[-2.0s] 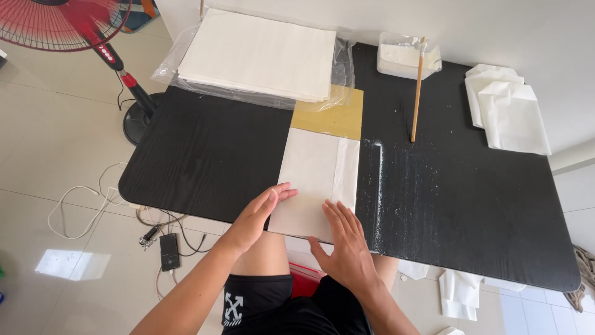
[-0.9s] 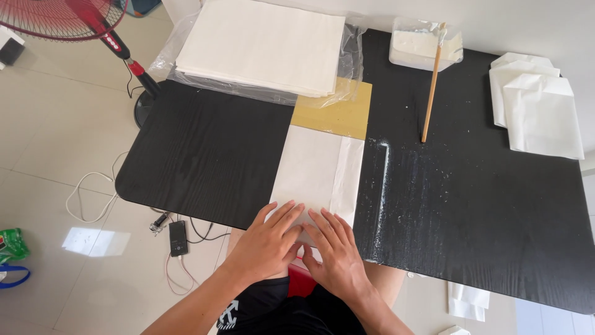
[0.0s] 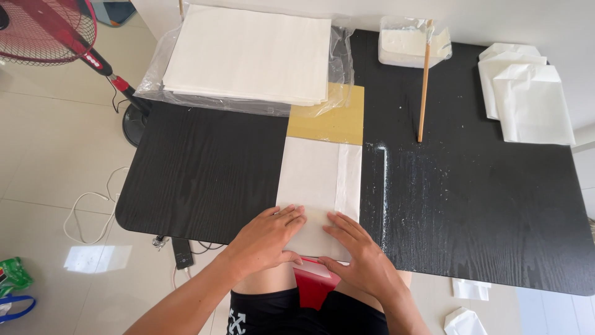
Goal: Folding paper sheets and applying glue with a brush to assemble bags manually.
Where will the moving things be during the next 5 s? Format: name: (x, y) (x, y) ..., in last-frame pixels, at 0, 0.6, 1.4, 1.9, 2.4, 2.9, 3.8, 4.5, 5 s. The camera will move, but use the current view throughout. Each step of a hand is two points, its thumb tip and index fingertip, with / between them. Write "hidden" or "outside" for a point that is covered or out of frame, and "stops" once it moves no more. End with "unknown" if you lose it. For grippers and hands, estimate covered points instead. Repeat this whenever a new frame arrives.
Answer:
left hand: (301, 262)/(305, 218) (302, 251)/(292, 256) (272, 237)/(298, 221) (268, 231)/(301, 212) (306, 211)/(311, 206) (317, 200)/(320, 185) (322, 195)/(323, 176) (308, 190)/(308, 181) (328, 184)/(332, 184)
right hand: (321, 260)/(323, 229) (328, 255)/(327, 252) (353, 253)/(332, 215) (356, 249)/(327, 216) (336, 221)/(331, 194) (343, 219)/(339, 184) (342, 212)/(333, 192) (331, 207)/(336, 184) (331, 198)/(333, 188)

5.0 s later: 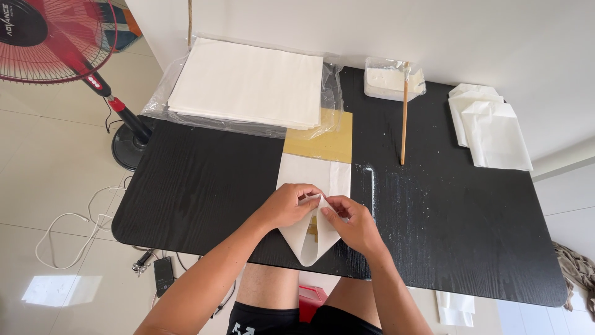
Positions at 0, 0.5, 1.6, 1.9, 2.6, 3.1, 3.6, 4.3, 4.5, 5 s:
white paper bag being folded: (312, 207) (313, 206) (312, 206) (312, 205) (314, 205) (312, 205) (313, 205) (311, 214) (310, 218) (309, 219)
left hand: (321, 199)/(324, 199) (327, 202)/(327, 201) (305, 215)/(309, 196) (307, 216)/(311, 193) (306, 210)/(311, 193) (304, 241)/(305, 210) (313, 261)/(306, 205) (308, 286)/(306, 209) (301, 273)/(306, 236) (293, 265)/(301, 260)
right hand: (324, 212)/(326, 203) (330, 207)/(325, 205) (320, 216)/(316, 197) (320, 212)/(315, 196) (322, 208)/(317, 195) (317, 207)/(314, 190) (311, 256)/(322, 224) (306, 275)/(319, 231) (315, 275)/(311, 246) (318, 267)/(313, 258)

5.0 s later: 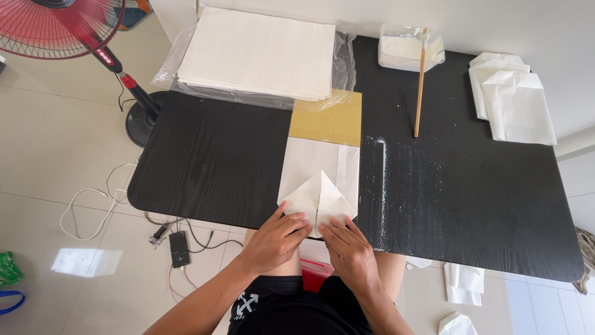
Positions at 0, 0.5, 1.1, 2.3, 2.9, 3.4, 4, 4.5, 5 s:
left hand: (302, 234)/(310, 229) (312, 213)/(310, 206) (316, 205)/(304, 185) (304, 192)/(311, 180) (299, 201)/(309, 200) (299, 208)/(319, 210) (293, 204)/(320, 198) (310, 209)/(315, 192) (313, 199)/(315, 182)
right hand: (327, 237)/(322, 228) (326, 217)/(331, 208) (333, 195)/(334, 188) (346, 201)/(341, 193) (345, 205)/(332, 198) (345, 219)/(322, 213) (321, 218)/(338, 187) (328, 207)/(344, 184) (413, 168)/(420, 152)

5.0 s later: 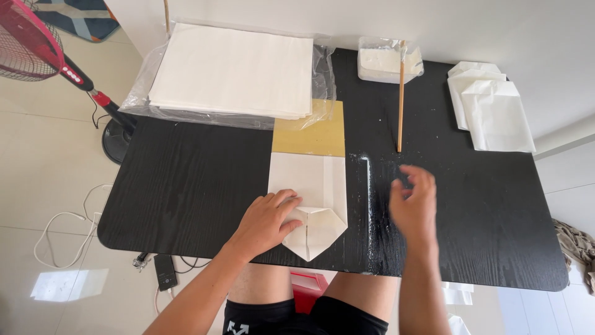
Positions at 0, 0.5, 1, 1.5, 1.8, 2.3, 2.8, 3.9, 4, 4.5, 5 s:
wooden-handled glue brush: (401, 97) (401, 97) (399, 95) (422, 84) (428, 79) (433, 77) (465, 62) (388, 141) (382, 142) (393, 153) (385, 153)
left hand: (298, 222)/(300, 203) (296, 214)/(300, 205) (291, 211)/(299, 207) (294, 208)/(298, 205) (296, 207)/(296, 209) (295, 206)/(295, 211) (294, 200)/(291, 208) (298, 197)/(296, 200) (298, 198)/(294, 200) (295, 202)/(288, 203) (294, 202)/(288, 203)
right hand: (398, 185)/(404, 169) (408, 104)/(404, 101) (398, 98)/(392, 87) (411, 75)/(406, 77) (418, 70)/(412, 70) (425, 67)/(418, 66) (465, 50)/(445, 53) (371, 149)/(362, 159) (362, 153)/(356, 163) (353, 162)/(353, 164) (349, 163)/(347, 166)

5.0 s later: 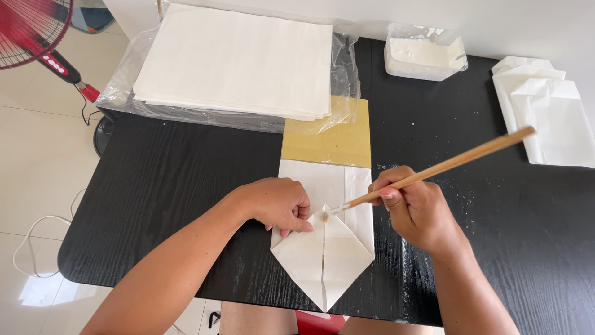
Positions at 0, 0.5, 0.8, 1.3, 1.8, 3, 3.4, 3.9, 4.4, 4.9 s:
wooden-handled glue brush: (429, 172) (419, 174) (459, 178) (420, 171) (461, 166) (463, 140) (414, 152) (410, 154) (437, 153) (431, 152)
right hand: (379, 184)/(374, 186) (373, 189)/(371, 192) (397, 185)/(389, 185) (374, 183)/(370, 186) (407, 171)/(397, 178) (425, 161)/(414, 158) (378, 176)/(375, 174) (370, 181)/(371, 179) (385, 180)/(384, 179) (387, 183)/(380, 180)

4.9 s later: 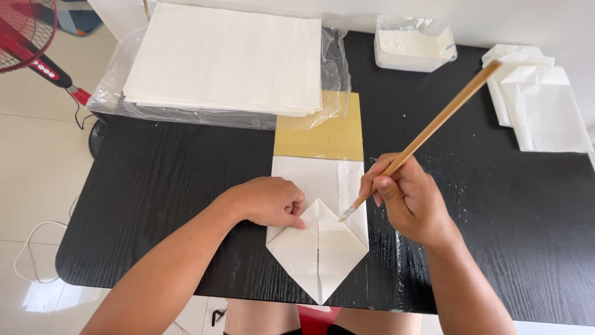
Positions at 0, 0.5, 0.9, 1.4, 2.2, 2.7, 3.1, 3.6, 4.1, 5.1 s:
wooden-handled glue brush: (419, 141) (388, 148) (399, 157) (453, 141) (418, 172) (403, 172) (432, 164) (425, 179) (436, 182) (434, 168)
left hand: (297, 225)/(292, 221) (298, 225)/(291, 221) (298, 226)/(291, 221) (298, 226)/(288, 223) (290, 236)/(278, 234) (291, 237)/(279, 234) (292, 237)/(281, 234) (287, 237)/(277, 236) (288, 239)/(278, 237) (293, 235)/(278, 236)
right hand: (377, 174)/(371, 172) (358, 180)/(353, 172) (359, 181)/(354, 178) (394, 172)/(384, 173) (361, 185)/(365, 187) (352, 189)/(356, 189) (388, 180)/(377, 179) (371, 192)/(365, 190) (395, 184)/(393, 174) (375, 187)/(384, 185)

